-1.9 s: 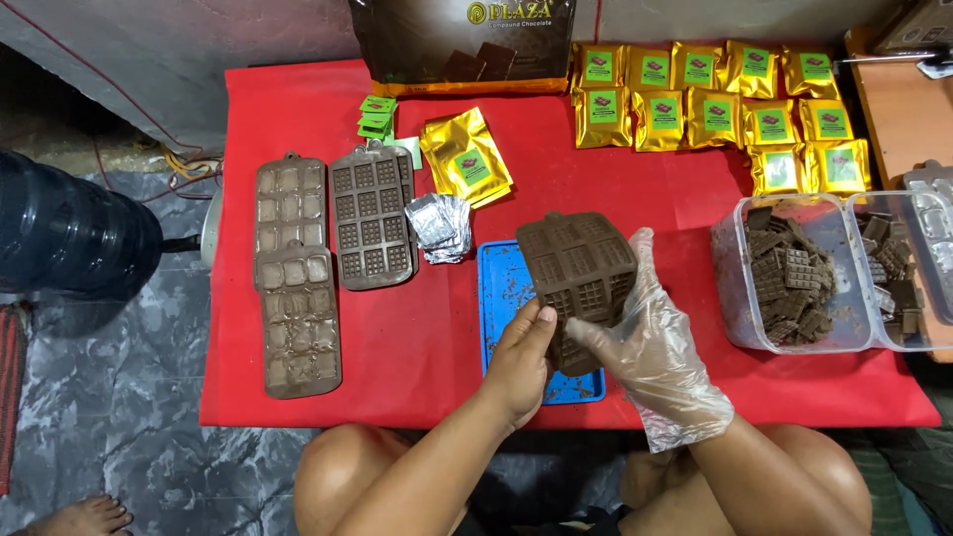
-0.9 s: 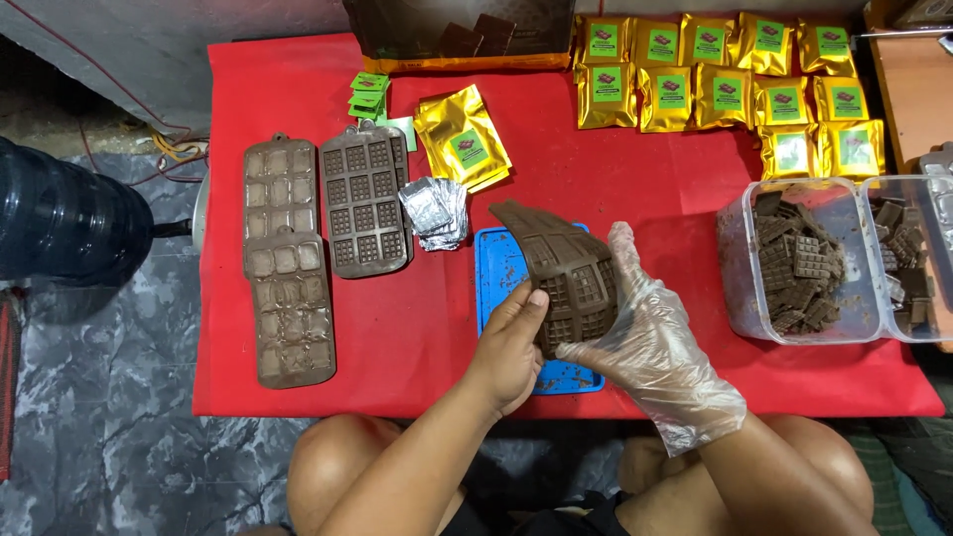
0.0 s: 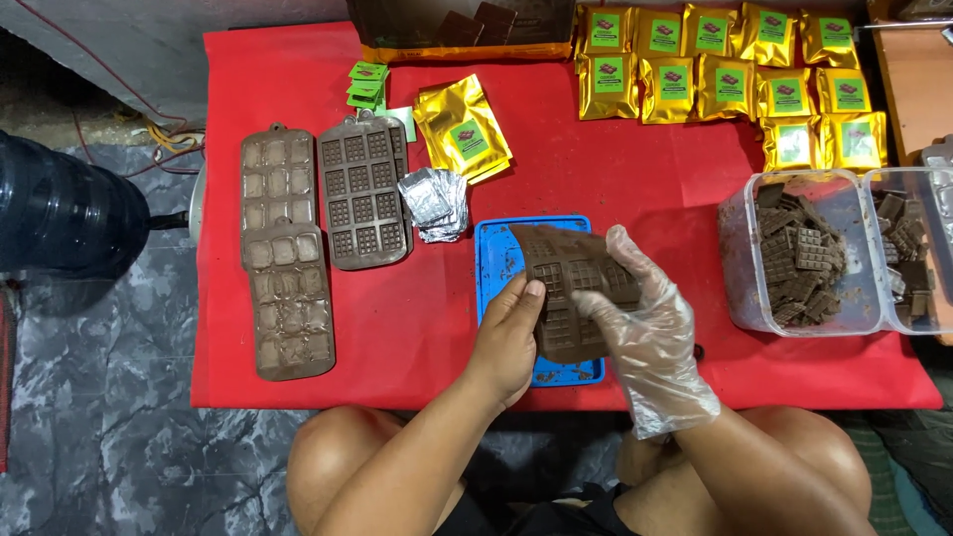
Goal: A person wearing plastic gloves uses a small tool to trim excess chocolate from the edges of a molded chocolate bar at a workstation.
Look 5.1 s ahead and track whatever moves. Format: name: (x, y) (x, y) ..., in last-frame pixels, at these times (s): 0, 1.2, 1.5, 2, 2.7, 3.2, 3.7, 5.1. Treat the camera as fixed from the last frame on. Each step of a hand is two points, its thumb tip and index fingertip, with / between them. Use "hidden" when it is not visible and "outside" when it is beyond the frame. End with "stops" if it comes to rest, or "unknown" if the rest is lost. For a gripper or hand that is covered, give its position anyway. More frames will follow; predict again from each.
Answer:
brown waffle-pattern silicone mold: (575, 289) (568, 286) (565, 279) (567, 278) (567, 278) (577, 284) (570, 276) (601, 269)
left hand: (543, 284)/(569, 264) (556, 298)/(555, 266) (555, 296)/(557, 264) (552, 292)/(554, 263) (548, 287)/(549, 257) (558, 293)/(564, 264) (549, 288)/(552, 263) (573, 313)/(533, 274)
right hand: (574, 295)/(615, 239) (585, 320)/(597, 235) (584, 321)/(602, 236) (569, 317)/(600, 237) (579, 312)/(616, 232) (607, 278)/(613, 235) (563, 337)/(618, 224) (622, 305)/(655, 211)

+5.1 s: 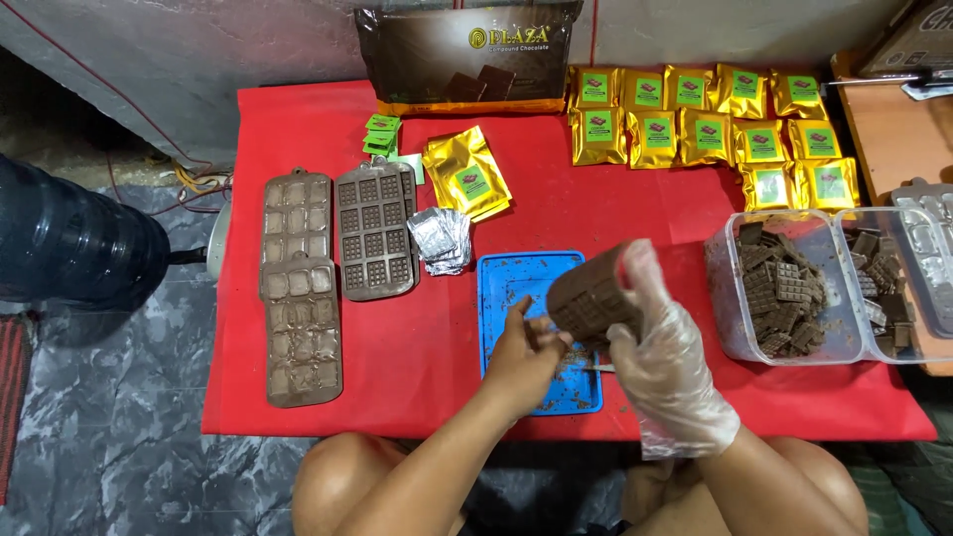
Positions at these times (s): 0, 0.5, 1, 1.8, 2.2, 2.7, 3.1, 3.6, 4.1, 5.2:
brown waffle-pattern silicone mold: (593, 298) (540, 311) (572, 339) (596, 368) (586, 359) (552, 335) (554, 335) (545, 328) (523, 315) (548, 341)
left hand: (568, 340)/(532, 305) (515, 300)/(536, 290) (552, 353)/(566, 343) (564, 375)/(592, 378) (572, 364)/(597, 359) (526, 310)/(571, 304) (528, 313)/(572, 311) (519, 305)/(562, 298) (490, 276)/(537, 290) (544, 327)/(582, 325)
right hand: (614, 332)/(639, 245) (557, 404)/(533, 339) (572, 323)/(594, 259) (572, 324)/(575, 272) (596, 304)/(605, 247) (546, 356)/(542, 303) (563, 339)/(563, 305) (536, 361)/(544, 309) (535, 353)/(521, 329) (530, 371)/(546, 296)

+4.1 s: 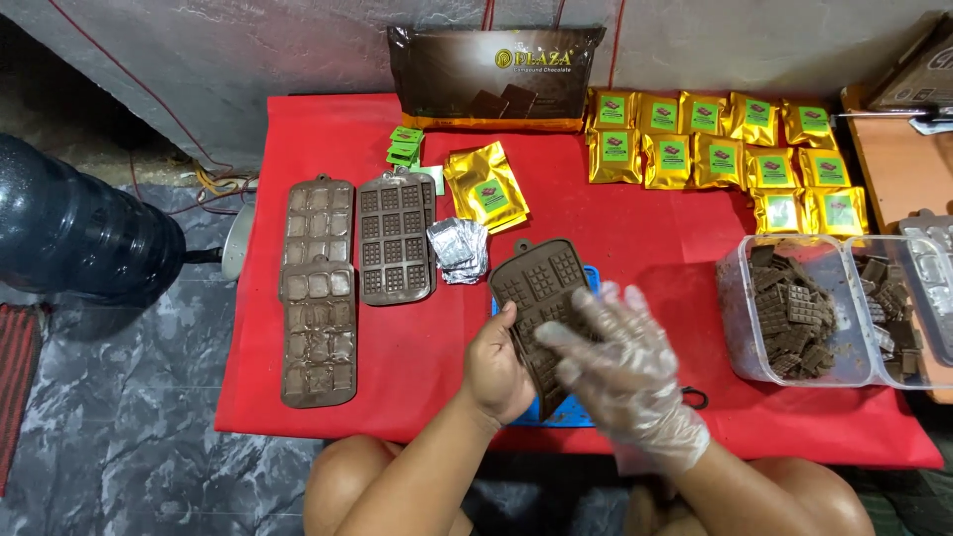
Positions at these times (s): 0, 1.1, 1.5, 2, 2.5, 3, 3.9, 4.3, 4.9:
brown waffle-pattern silicone mold: (546, 323) (567, 350) (548, 322) (562, 341) (587, 338) (569, 328) (563, 314) stops
left hand: (514, 285)/(559, 300) (562, 337)/(599, 337) (515, 306)/(561, 295) (523, 307)/(568, 300) (565, 335)/(597, 329) (533, 310)/(570, 300) (546, 314)/(562, 300) (559, 317)/(579, 314) (538, 305)/(564, 298)
right hand: (557, 360)/(547, 336) (551, 378)/(569, 306) (529, 407)/(548, 329) (596, 318)/(597, 306) (564, 327)/(611, 263) (559, 334)/(598, 268) (583, 331)/(597, 269) (545, 351)/(569, 294) (618, 341)/(614, 264)

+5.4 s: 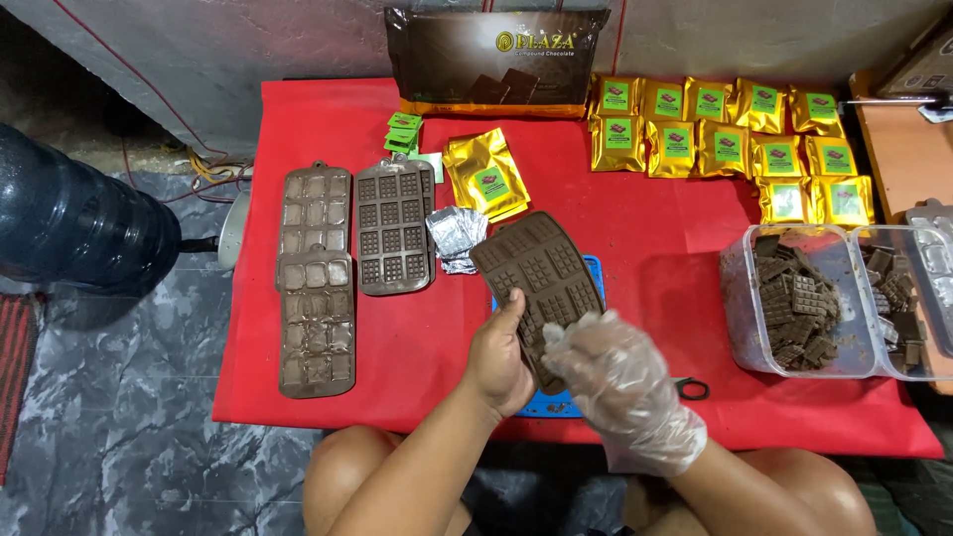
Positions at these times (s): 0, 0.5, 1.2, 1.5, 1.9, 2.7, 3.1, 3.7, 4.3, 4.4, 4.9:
brown waffle-pattern silicone mold: (541, 298) (540, 291) (550, 300) (554, 311) (579, 300) (546, 337) (430, 267) (387, 237) (394, 222) (396, 233) (396, 233)
left hand: (518, 291)/(554, 283) (513, 281)/(551, 275) (536, 306)/(566, 298) (549, 316)/(571, 299) (579, 360)/(612, 329) (530, 316)/(536, 295) (419, 250)/(421, 229) (376, 214)/(374, 205) (412, 230)/(381, 197) (443, 260)/(424, 226) (598, 451)/(583, 419)
right hand: (557, 366)/(551, 334) (563, 347)/(598, 280) (574, 340)/(613, 262) (559, 367)/(598, 278) (581, 337)/(602, 290) (594, 342)/(579, 318) (650, 316)/(637, 312) (640, 310)/(627, 294) (660, 298)/(659, 277) (668, 299)/(665, 282) (614, 361)/(665, 381)

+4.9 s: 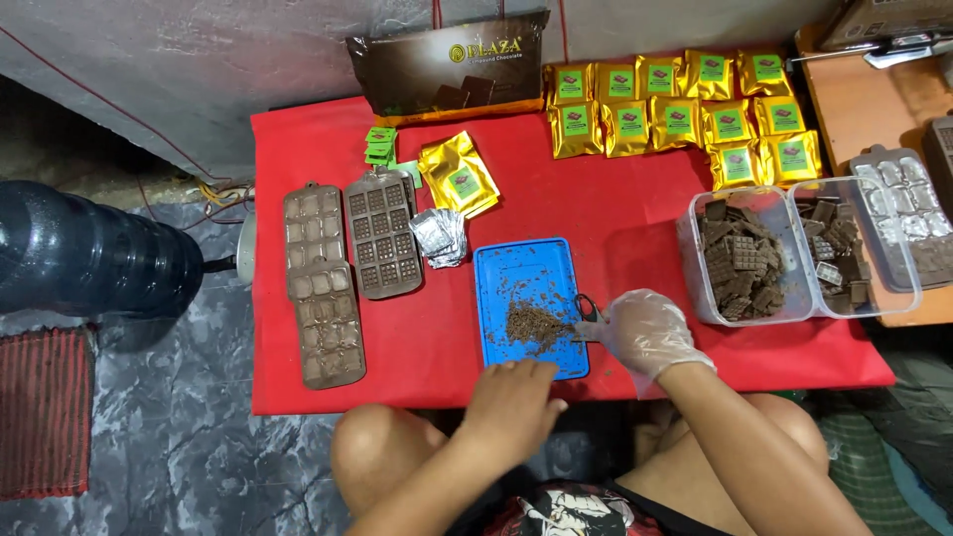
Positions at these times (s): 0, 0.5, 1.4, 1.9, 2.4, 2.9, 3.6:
black-handled scissors: (599, 325) (610, 321) (590, 317) (638, 309) (634, 307) (626, 307) hidden
brown square-cavity silicone mold: (328, 325) (328, 325) (328, 325) (328, 325) (327, 325) (334, 318) (550, 316)
left hand: (561, 403)/(549, 379) (597, 394)/(571, 375) (592, 336)/(603, 349) (380, 317)/(357, 302) (348, 326)/(275, 312) (323, 312)/(308, 302) (538, 315)/(527, 294)
right hand: (576, 328)/(622, 340) (591, 301)/(606, 319) (619, 310)/(622, 315) (656, 307)/(654, 324) (622, 323)/(645, 299) (610, 329)/(623, 308) (585, 260)/(563, 287)

